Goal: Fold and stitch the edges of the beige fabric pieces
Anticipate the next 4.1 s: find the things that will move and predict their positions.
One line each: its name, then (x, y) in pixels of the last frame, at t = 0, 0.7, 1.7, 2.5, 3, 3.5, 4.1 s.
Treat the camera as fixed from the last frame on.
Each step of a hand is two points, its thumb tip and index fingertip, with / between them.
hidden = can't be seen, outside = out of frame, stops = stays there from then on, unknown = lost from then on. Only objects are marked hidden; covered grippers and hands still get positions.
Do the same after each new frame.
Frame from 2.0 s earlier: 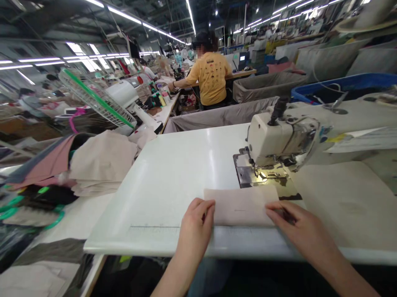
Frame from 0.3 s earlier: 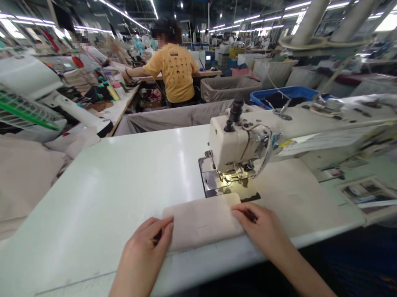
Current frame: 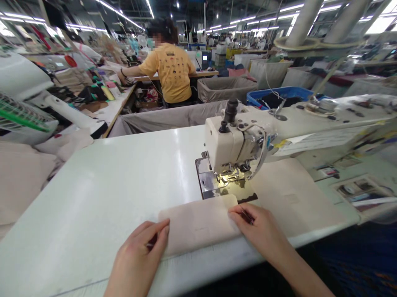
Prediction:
beige fabric piece: (198, 224) (198, 224) (210, 188) (205, 187) (205, 195) (207, 194) (206, 185)
small dark thread snips: (246, 217) (246, 215) (229, 220) (227, 221) (230, 225) (230, 224) (227, 215)
left hand: (167, 229)/(171, 225) (167, 227)/(170, 226) (211, 177)/(209, 165) unknown
right hand: (234, 212)/(230, 218) (232, 210)/(228, 217) (227, 217)/(223, 209) (224, 218)/(222, 213) (229, 225)/(226, 223) (230, 223)/(224, 219) (226, 213)/(222, 208)

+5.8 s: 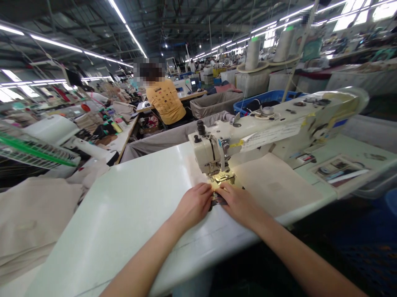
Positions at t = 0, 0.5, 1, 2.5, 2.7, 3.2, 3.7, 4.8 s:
beige fabric piece: (197, 173) (195, 166) (185, 182) (181, 185) (181, 185) (181, 188) (184, 230) (188, 206)
small dark thread snips: (221, 200) (220, 197) (225, 198) (221, 203) (221, 203) (223, 205) (229, 202) (231, 209)
left hand: (212, 196)/(216, 196) (208, 188)/(213, 185) (211, 202)/(210, 196) (211, 191)/(214, 185) (211, 191)/(214, 184) (210, 193)/(214, 184) (193, 201)/(202, 200) (208, 204)/(212, 197)
right hand: (220, 198)/(216, 193) (219, 197)/(216, 191) (223, 199)/(218, 193) (219, 202)/(216, 198) (220, 203)/(216, 199) (221, 204)/(218, 200) (227, 201)/(222, 197) (237, 210)/(221, 207)

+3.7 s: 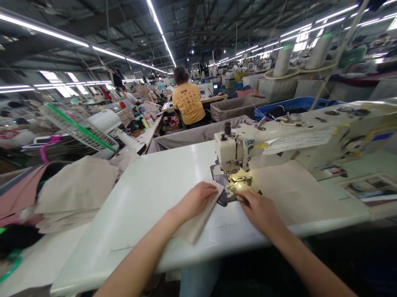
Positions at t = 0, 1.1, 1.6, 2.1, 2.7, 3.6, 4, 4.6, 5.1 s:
beige fabric piece: (200, 216) (205, 197) (203, 192) (202, 191) (203, 191) (202, 172) (201, 175) (232, 218) (227, 200)
small dark thread snips: (244, 200) (245, 207) (239, 205) (240, 203) (240, 203) (236, 192) (237, 196) (242, 211) (236, 193)
left hand: (210, 193)/(218, 194) (224, 198)/(228, 192) (232, 196)/(234, 185) (232, 194)/(235, 184) (232, 197)/(234, 188) (227, 182)/(229, 185) (225, 186)/(228, 180) (229, 207)/(234, 202) (229, 191)/(228, 192)
right hand: (242, 198)/(237, 195) (252, 208)/(236, 203) (248, 204)/(233, 200) (249, 203)/(233, 199) (246, 201)/(234, 199) (240, 189)/(231, 188) (243, 196)/(232, 191) (245, 211)/(235, 205) (239, 194)/(233, 192)

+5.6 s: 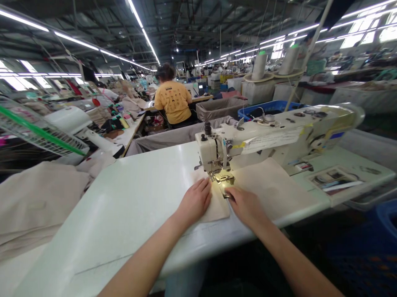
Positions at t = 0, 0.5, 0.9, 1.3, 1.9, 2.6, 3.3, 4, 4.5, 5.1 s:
beige fabric piece: (212, 201) (214, 201) (213, 200) (214, 200) (199, 197) hidden hidden hidden hidden hidden
beige fabric piece: (274, 190) (274, 190) (274, 190) (274, 190) (274, 190) (263, 197) (218, 207) (206, 210) (205, 215) (205, 218)
small dark thread snips: (228, 196) (228, 196) (228, 195) (228, 195) (229, 196) (277, 236) (259, 217) (245, 210) (242, 212) (241, 213)
left hand: (211, 194)/(214, 185) (212, 194)/(215, 187) (212, 194)/(214, 187) (212, 193)/(215, 186) (208, 226)/(209, 213) (233, 225)/(243, 204) (194, 216)/(202, 215) (183, 213)/(176, 196) (183, 223)/(189, 216) (182, 228)/(188, 221)
right hand: (230, 197)/(225, 193) (231, 197)/(225, 193) (232, 197)/(225, 193) (232, 197)/(225, 192) (231, 199)/(224, 194) (269, 234)/(256, 230) (243, 223)/(238, 202) (229, 209)/(227, 205) (228, 210)/(226, 213) (228, 212)/(226, 212)

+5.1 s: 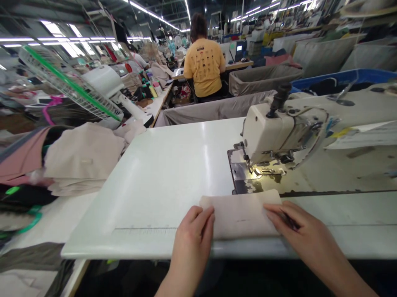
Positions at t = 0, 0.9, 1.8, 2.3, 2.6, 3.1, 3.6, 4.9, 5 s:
beige fabric piece: (241, 214) (241, 216) (238, 214) (236, 212) (235, 212) (235, 211) (233, 186) (237, 171) (239, 172)
small dark thread snips: (289, 220) (289, 220) (292, 219) (288, 216) (286, 214) (280, 211) (262, 208) (255, 197) (255, 196)
left hand: (211, 216)/(217, 209) (207, 216)/(214, 210) (207, 212)/(214, 208) (206, 211)/(209, 205) (208, 210)/(209, 205) (210, 210)/(209, 205) (222, 173)/(217, 172) (240, 159)/(241, 153) (240, 161)/(239, 160)
right hand: (269, 213)/(264, 211) (269, 215)/(264, 212) (271, 210)/(266, 206) (273, 208)/(268, 214) (273, 207)/(270, 216) (271, 208)/(273, 216) (258, 206)/(257, 201) (253, 196)/(253, 196) (252, 196)/(253, 196)

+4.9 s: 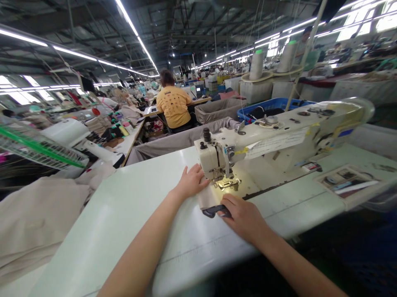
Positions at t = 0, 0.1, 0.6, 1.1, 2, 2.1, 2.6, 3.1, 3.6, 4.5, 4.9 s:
beige fabric piece: (207, 191) (208, 192) (203, 183) (198, 173) (190, 213) (189, 213) (187, 200) (183, 190) (184, 190) (209, 212) (211, 208)
small dark thread snips: (224, 211) (224, 211) (224, 209) (222, 201) (230, 215) (230, 217) (224, 204) (224, 208) (224, 211) (239, 227) (241, 206)
left hand: (208, 180)/(209, 175) (208, 182)/(208, 181) (218, 210)/(221, 208) (212, 194)/(216, 195) (223, 222)/(226, 214) (222, 222)/(226, 214) (218, 206)/(220, 205) (214, 194)/(217, 191) (213, 195)/(217, 188) (190, 204)/(184, 206) (190, 205)/(185, 207)
right hand: (222, 211)/(223, 211) (222, 211)/(223, 211) (224, 210)/(220, 206) (220, 201)/(218, 196) (228, 216)/(222, 211) (229, 217)/(223, 211) (224, 203)/(219, 202) (222, 207)/(219, 205) (224, 209)/(218, 205) (246, 229)/(229, 223) (236, 207)/(229, 196)

